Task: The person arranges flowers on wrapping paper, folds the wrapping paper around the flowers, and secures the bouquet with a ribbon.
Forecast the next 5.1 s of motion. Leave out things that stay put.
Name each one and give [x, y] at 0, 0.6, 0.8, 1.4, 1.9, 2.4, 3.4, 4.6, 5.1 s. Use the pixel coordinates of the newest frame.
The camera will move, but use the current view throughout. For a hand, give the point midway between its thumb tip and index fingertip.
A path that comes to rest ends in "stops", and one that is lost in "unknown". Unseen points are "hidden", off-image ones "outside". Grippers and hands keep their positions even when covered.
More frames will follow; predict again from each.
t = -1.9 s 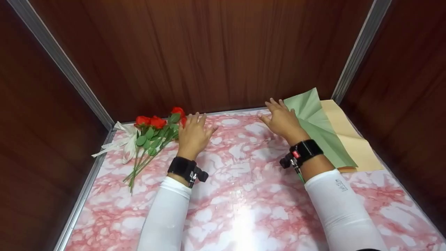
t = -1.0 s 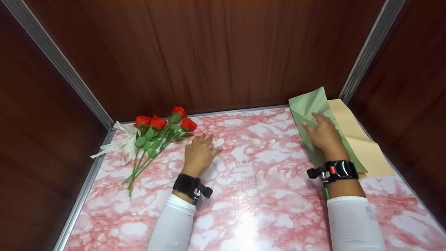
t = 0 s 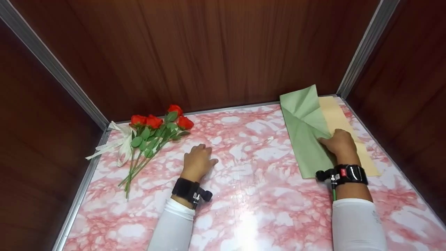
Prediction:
green and tan wrapping paper: [323, 137] [301, 137] [288, 139] [262, 146] [251, 143] [251, 131] [246, 96] [254, 133] [256, 148]
left hand: [219, 154] [218, 154] [220, 150] [237, 143] [226, 137] [206, 127] [194, 124] [212, 145] [223, 164]
right hand: [330, 133] [304, 132] [293, 134] [276, 145] [282, 131] [290, 127] [300, 112] [311, 127] [309, 137]

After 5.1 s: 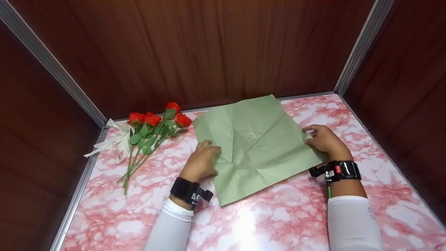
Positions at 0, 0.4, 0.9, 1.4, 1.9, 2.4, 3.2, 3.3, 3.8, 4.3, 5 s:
left hand: [221, 161] [227, 167] [227, 168] [226, 169] [195, 144] [203, 145] [220, 166] [221, 166] [218, 159] [160, 144] [145, 156]
right hand: [306, 133] [301, 132] [277, 146] [282, 150] [282, 151] [278, 150] [270, 161] stops

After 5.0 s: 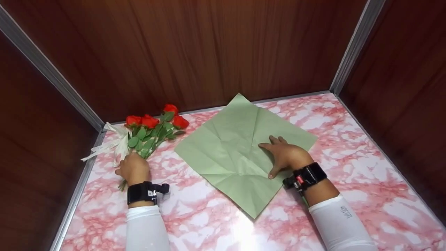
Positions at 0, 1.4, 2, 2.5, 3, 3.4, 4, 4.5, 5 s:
red rose with stem: [151, 141] [207, 128] [243, 131] [246, 135] [248, 136] stops
left hand: [143, 158] [207, 147] [243, 146] [247, 147] [250, 150] [249, 153] [249, 153] [234, 145] [196, 139]

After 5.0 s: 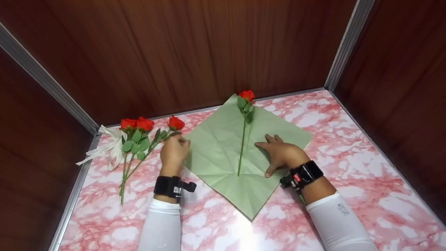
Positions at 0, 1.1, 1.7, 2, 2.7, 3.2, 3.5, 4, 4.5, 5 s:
red rose with stem: [149, 151] [149, 151] [149, 153] [149, 152] [183, 137] [207, 126] [223, 126] [230, 135] stops
left hand: [191, 140] [142, 159] [140, 161] [145, 162] unknown

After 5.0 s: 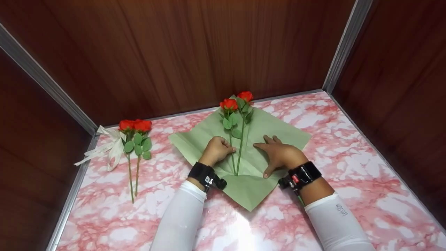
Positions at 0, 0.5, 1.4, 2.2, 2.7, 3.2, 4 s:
left hand: [237, 147] [236, 147] [205, 152] [193, 155] [157, 150] [142, 163] [142, 162]

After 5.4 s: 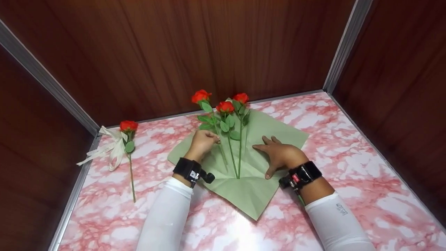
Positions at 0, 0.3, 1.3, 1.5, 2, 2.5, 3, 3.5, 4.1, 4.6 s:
red rose with stem: [216, 131] [221, 137] [223, 143] stops
red rose with stem: [130, 160] [130, 160] [130, 160] [130, 160] [130, 160] [130, 160] [130, 160] [130, 160] [129, 159] [140, 142]
left hand: [222, 137] [229, 144] [227, 150] [221, 148] [201, 140] [161, 143] [130, 159] [134, 169] [134, 167] [150, 150]

